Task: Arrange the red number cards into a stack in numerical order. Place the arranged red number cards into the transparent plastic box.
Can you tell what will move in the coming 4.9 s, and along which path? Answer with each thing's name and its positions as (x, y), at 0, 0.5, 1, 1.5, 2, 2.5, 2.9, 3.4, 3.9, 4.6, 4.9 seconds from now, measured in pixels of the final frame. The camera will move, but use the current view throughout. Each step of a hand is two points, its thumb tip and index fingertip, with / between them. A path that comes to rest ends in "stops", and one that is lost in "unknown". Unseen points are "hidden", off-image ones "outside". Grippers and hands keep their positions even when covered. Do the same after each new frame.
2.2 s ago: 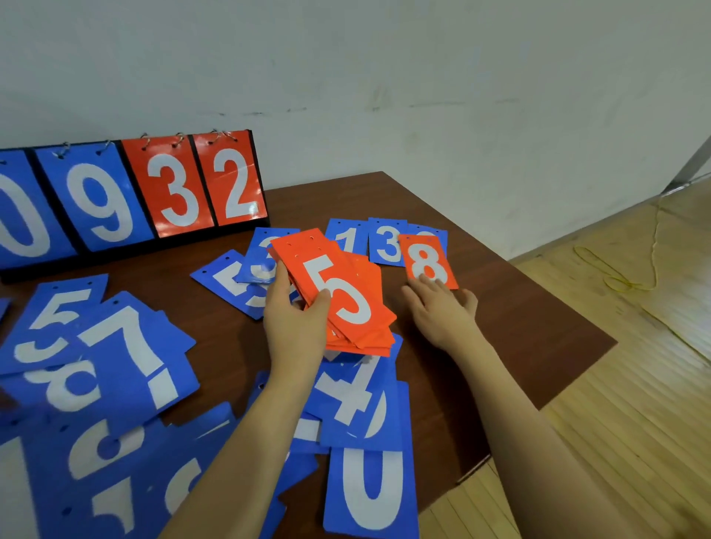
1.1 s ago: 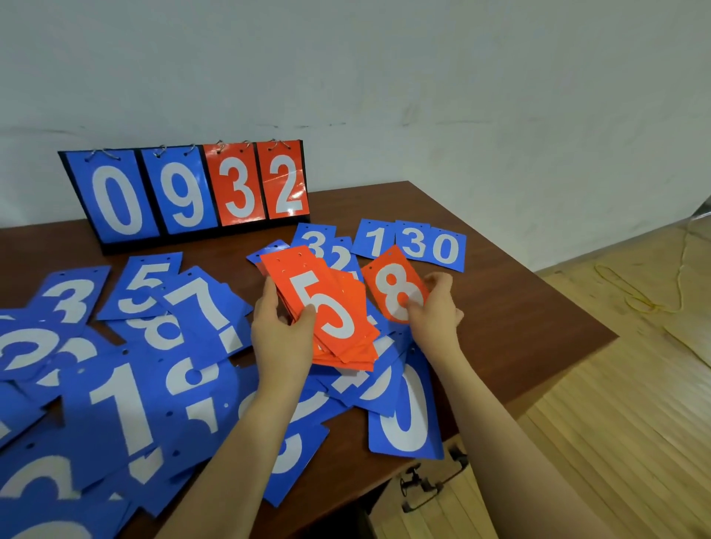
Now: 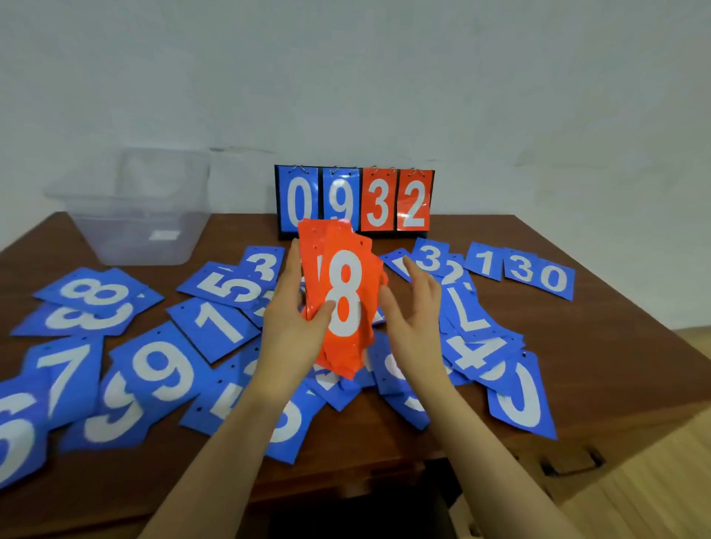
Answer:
stack of red number cards: (337, 291) (372, 320) (371, 314) (365, 329) (368, 329) (367, 318) (319, 319) (219, 228) (134, 112) (128, 196) (145, 229)
left hand: (335, 292)/(297, 235) (355, 316)/(357, 285) (354, 320)/(351, 290) (352, 314)/(344, 272) (347, 313)/(344, 295) (339, 309)/(344, 272) (277, 308)/(264, 264) (194, 231)/(175, 208) (118, 136)/(103, 119) (68, 170)/(70, 161) (74, 176)/(76, 163)
right hand: (379, 284)/(398, 256) (378, 273)/(397, 261) (389, 279)/(393, 288) (393, 301)/(387, 304) (385, 311)/(387, 301) (376, 293)/(375, 282) (339, 304)/(401, 252) (244, 230)/(260, 204) (167, 119)/(161, 84) (135, 193)/(121, 185) (148, 219)/(141, 222)

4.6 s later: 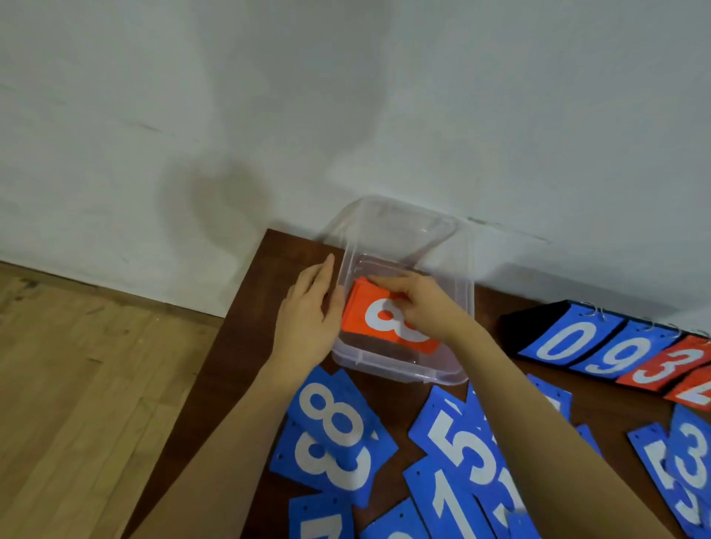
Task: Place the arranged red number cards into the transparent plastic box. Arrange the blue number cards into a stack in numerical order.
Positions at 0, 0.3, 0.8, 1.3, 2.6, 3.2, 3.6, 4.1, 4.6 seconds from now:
stack of red number cards: (387, 317) (380, 333) (381, 341) stops
blue number 8 card: (329, 411) (329, 411) (329, 411) (331, 415) (399, 437) (344, 531) (340, 524) hidden hidden
blue number 9 card: (394, 525) (394, 525) (394, 525) (394, 525) (394, 525) outside (436, 533) outside outside
left hand: (338, 285)/(333, 254) (340, 289)/(337, 255) (346, 291)/(343, 265) (321, 432)/(306, 394) (398, 514)/(366, 471) outside outside outside outside
right hand: (389, 304)/(370, 277) (381, 312)/(370, 306) (393, 297)/(386, 275) (391, 430)/(394, 423) (450, 521)/(455, 519) outside outside outside outside

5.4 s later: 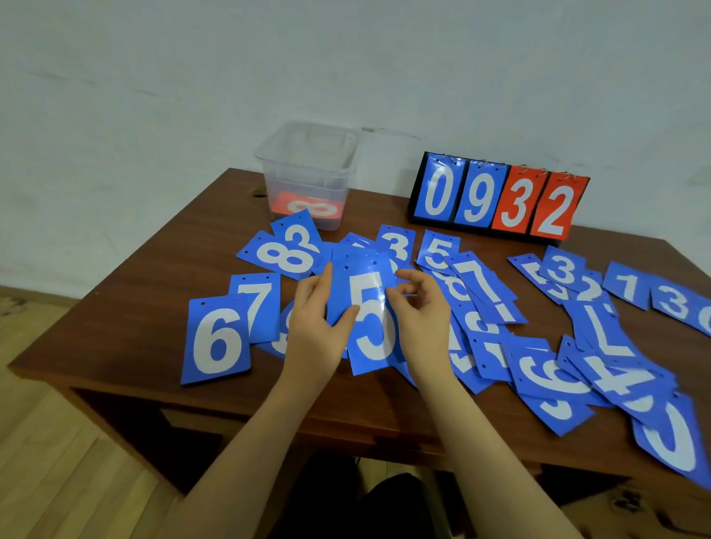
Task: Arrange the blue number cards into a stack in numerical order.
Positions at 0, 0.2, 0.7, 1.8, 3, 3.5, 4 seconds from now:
blue number 5 card: (368, 311) (358, 322) (340, 328) hidden hidden hidden hidden
blue number 2 card: hidden (411, 355) (408, 350) (383, 307) (340, 295) hidden hidden
blue number 1 card: (429, 310) (429, 310) (429, 310) (435, 315) (396, 283) (399, 313) (433, 332)
blue number 6 card: (552, 376) (552, 376) (552, 376) (552, 376) (552, 376) (552, 376) (535, 353)
left hand: (350, 301)/(328, 260) (339, 310)/(315, 269) (320, 310)/(301, 272) (359, 289)/(338, 253) (323, 284)/(310, 252) (375, 295)/(354, 252) (405, 311)/(388, 272)
right hand: (392, 286)/(397, 272) (392, 299)/(393, 294) (381, 338)/(398, 314) (439, 300)/(456, 284) (418, 253)/(417, 250) (429, 282)/(429, 279) (471, 338)/(488, 320)

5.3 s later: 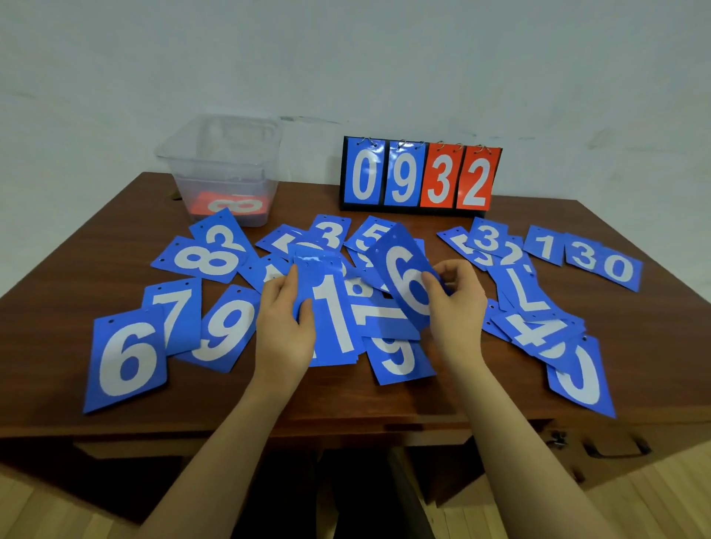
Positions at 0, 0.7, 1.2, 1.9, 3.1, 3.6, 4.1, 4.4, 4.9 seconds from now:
blue number 6 card: (404, 276) (335, 324) (314, 329) (301, 317) hidden hidden hidden hidden hidden
blue number 1 card: (381, 317) (379, 320) (360, 318) (335, 296) (332, 321) hidden hidden hidden hidden
blue number 9 card: (397, 356) (397, 356) (397, 356) (397, 356) (416, 311) (334, 304) (287, 303) (288, 310) (276, 309)
blue number 8 card: (358, 286) (358, 286) (358, 286) (358, 286) (358, 286) (356, 295) (354, 303) (348, 312) (362, 285)
left hand: (304, 295)/(285, 258) (310, 298)/(283, 256) (292, 305)/(273, 262) (287, 290)/(256, 254) (313, 294)/(290, 251) (319, 285)/(294, 246) (272, 295)/(248, 261) (274, 301)/(253, 269) (262, 295)/(236, 262)
right hand: (426, 271)/(431, 272) (391, 310)/(410, 308) (369, 329)/(374, 289) (374, 289)/(369, 267) (438, 292)/(453, 281) (354, 285)/(366, 270) (344, 300)/(381, 292) (340, 315)/(380, 307) (374, 288)/(384, 272)

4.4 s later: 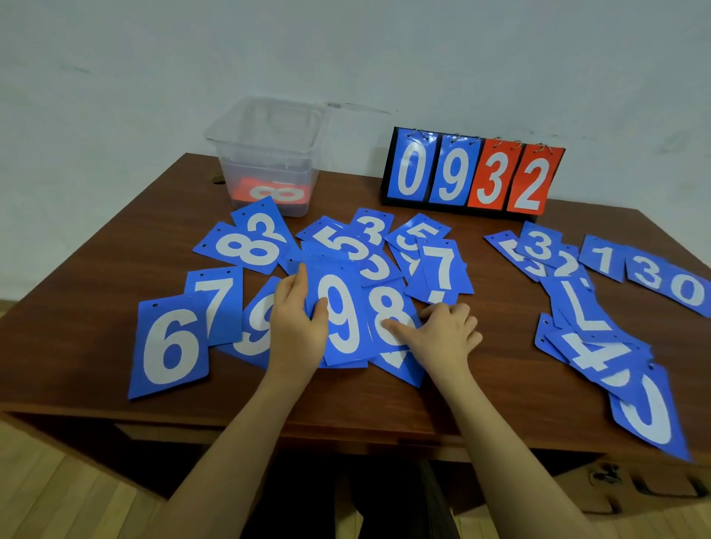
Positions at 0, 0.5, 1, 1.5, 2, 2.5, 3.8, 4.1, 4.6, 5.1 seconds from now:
blue number 8 card: (391, 315) (412, 290) (351, 309) (324, 326) (323, 336) (325, 318) hidden hidden hidden hidden
blue number 4 card: (400, 362) (400, 362) (391, 354) (385, 347) (400, 355) (410, 307) (399, 262) (394, 278) hidden hidden
blue number 7 card: (440, 266) (440, 266) (440, 266) (440, 266) (440, 266) (440, 266) (450, 260) (437, 258) (387, 282) (397, 269)
left hand: (319, 298)/(300, 264) (309, 293)/(285, 255) (329, 295)/(289, 257) (303, 308)/(276, 264) (301, 319)/(280, 277) (304, 303)/(281, 262) (369, 252)/(350, 220) (364, 261)/(341, 228) (369, 266)/(346, 233) (379, 254)/(364, 221)
right hand: (384, 317)/(424, 312) (425, 293)/(437, 277) (368, 308)/(380, 288) (374, 341)/(388, 305) (406, 329)/(404, 309) (439, 286)/(437, 275) (464, 267)/(477, 255) (452, 268)/(465, 255) (429, 279)/(439, 268) (448, 277)/(469, 266)

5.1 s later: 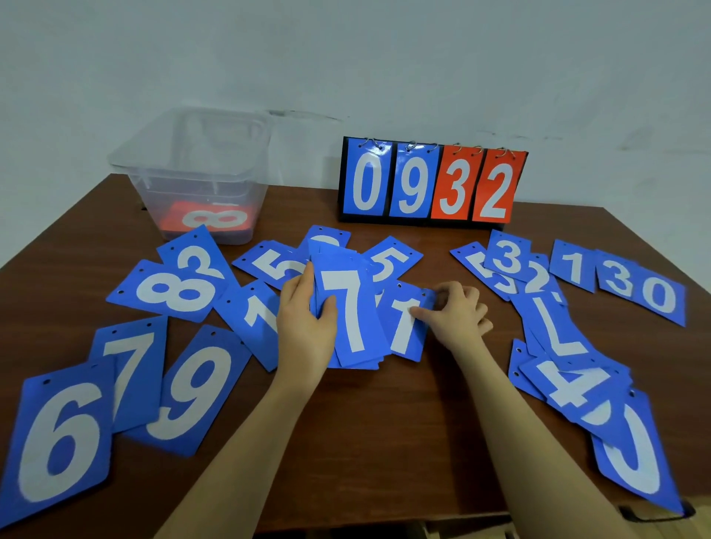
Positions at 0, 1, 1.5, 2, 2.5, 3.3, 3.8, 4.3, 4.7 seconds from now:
blue number 7 card: (348, 309) (320, 322) hidden hidden hidden hidden hidden hidden hidden
blue number 1 card: (405, 321) (373, 328) (313, 297) (315, 336) (311, 340) (310, 338) hidden hidden hidden
blue number 5 card: (390, 260) (390, 260) (386, 264) (382, 302) (385, 326) (381, 308) (320, 319) (324, 327) (324, 327)
blue number 8 card: hidden hidden (382, 378) (382, 378) (382, 378) (382, 378) (382, 378) (369, 372) (375, 384)
left hand: (326, 293)/(306, 254) (306, 308)/(294, 263) (300, 286)/(279, 252) (299, 310)/(277, 276) (297, 311)/(275, 276) (295, 312)/(274, 278) (303, 306)/(274, 272) stops
right hand: (411, 306)/(433, 290) (405, 269)/(407, 256) (379, 267)/(387, 254) (388, 326)/(380, 317) (381, 318)/(410, 309) (396, 298)/(404, 276) (341, 303)/(346, 282) (371, 341)/(405, 321) (389, 348)/(409, 317)

